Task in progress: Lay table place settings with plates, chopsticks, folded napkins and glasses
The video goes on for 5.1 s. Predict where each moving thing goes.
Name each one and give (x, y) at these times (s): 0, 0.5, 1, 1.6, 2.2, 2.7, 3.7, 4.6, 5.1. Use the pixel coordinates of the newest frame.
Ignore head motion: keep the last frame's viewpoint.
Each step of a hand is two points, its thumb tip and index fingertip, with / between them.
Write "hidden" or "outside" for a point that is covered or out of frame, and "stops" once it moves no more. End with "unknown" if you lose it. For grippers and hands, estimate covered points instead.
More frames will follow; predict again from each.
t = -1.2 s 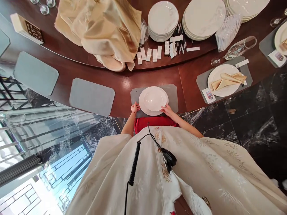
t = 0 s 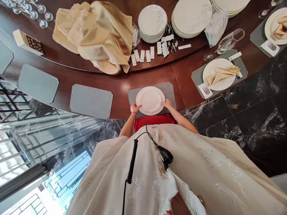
white chopstick rest: (165, 50) (165, 50) (165, 50) (164, 55) (168, 89) stops
left hand: (141, 106)/(137, 105) (141, 107)/(138, 106) (135, 103)/(136, 108) (133, 102)/(136, 108) (134, 101)/(136, 106) (137, 103)/(137, 105) (131, 102)/(134, 108) (131, 102)/(135, 109) unknown
right hand: (161, 103)/(164, 102) (161, 104)/(163, 103) (164, 59)/(166, 60) (165, 60)/(166, 62) (172, 92)/(172, 89) (172, 92)/(171, 92) (176, 55)/(174, 55) unknown

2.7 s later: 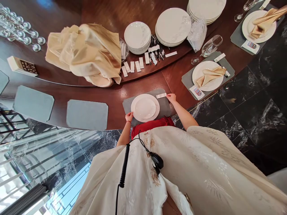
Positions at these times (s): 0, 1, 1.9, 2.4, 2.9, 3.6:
left hand: (133, 111)/(133, 113) (127, 110)/(131, 116) (127, 111)/(132, 117) unknown
right hand: (167, 96)/(166, 96) (165, 62)/(164, 61) unknown

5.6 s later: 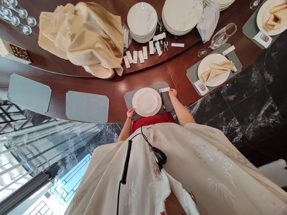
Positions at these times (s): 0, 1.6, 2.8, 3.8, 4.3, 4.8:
slim white paper packet: hidden (167, 98) (165, 105) stops
wet wipe packet with purple logo: hidden hidden hidden (129, 57) (133, 111) (133, 107)
left hand: (135, 108)/(134, 108) (128, 109)/(133, 109) (136, 56)/(136, 55) (123, 53)/(123, 56) (126, 102)/(125, 108) (136, 109)/(129, 107)
right hand: (169, 90)/(169, 91) (167, 98)/(167, 98) (167, 98)/(169, 100) (166, 96)/(167, 98) (167, 99)/(168, 101) (168, 101)/(169, 103)

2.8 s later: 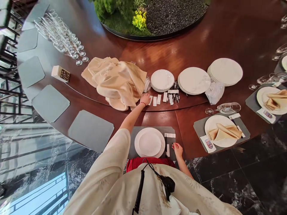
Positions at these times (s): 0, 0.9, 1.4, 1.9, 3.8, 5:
wet wipe packet with purple logo: hidden (146, 97) (134, 145) (135, 139) (132, 153) (132, 153)
champagne cloth napkin: (123, 82) (123, 82) (123, 82) (123, 82) (120, 133) outside
left hand: (151, 96)/(151, 95) (142, 94)/(141, 96) (130, 133)/(127, 139) (137, 141)/(132, 138) (113, 159)/(110, 157) outside
right hand: (172, 141)/(173, 143) (171, 139)/(172, 140) (171, 142)/(172, 144) (172, 145)/(173, 146) (112, 177)/(120, 172) unknown

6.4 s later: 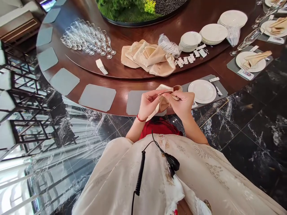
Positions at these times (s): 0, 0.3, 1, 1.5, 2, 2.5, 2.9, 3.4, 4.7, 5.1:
champagne cloth napkin: (164, 99) (175, 99) (181, 100) (171, 96) (170, 89) (169, 99) (162, 92) (158, 96) (156, 101) (155, 100)
left hand: (168, 93)/(166, 93) (174, 91)/(175, 92) (185, 91)/(182, 91) (161, 82)/(159, 85) (150, 68)/(145, 74) (153, 99)/(149, 100) (149, 69)/(147, 72) (153, 115)/(151, 115) (154, 119)/(152, 119) (153, 116)/(151, 115)
right hand: (160, 93)/(170, 104) (172, 87)/(177, 99) (180, 89)/(188, 100) (188, 98)/(199, 103) (196, 73)/(198, 65) (192, 102)/(191, 101) (173, 67)/(173, 66) (176, 112)/(173, 109) (170, 127)/(164, 121) (166, 125)/(162, 121)

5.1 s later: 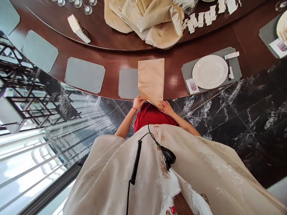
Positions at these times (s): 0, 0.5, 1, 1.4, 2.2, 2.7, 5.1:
champagne cloth napkin: (151, 81) (151, 81) (153, 83) (152, 84) (154, 90) (154, 93) (174, 98)
left hand: (147, 100)/(146, 99) (143, 100)/(141, 101) (143, 101)/(141, 101) (142, 99)/(139, 99) (143, 99)/(141, 100) (144, 102)/(142, 102) (166, 95)/(169, 96)
right hand: (161, 109)/(158, 105) (161, 99)/(162, 104) (164, 96)/(166, 99) (163, 98)/(165, 98) (164, 98)/(165, 99) (164, 102)/(166, 101) (166, 94)/(164, 97)

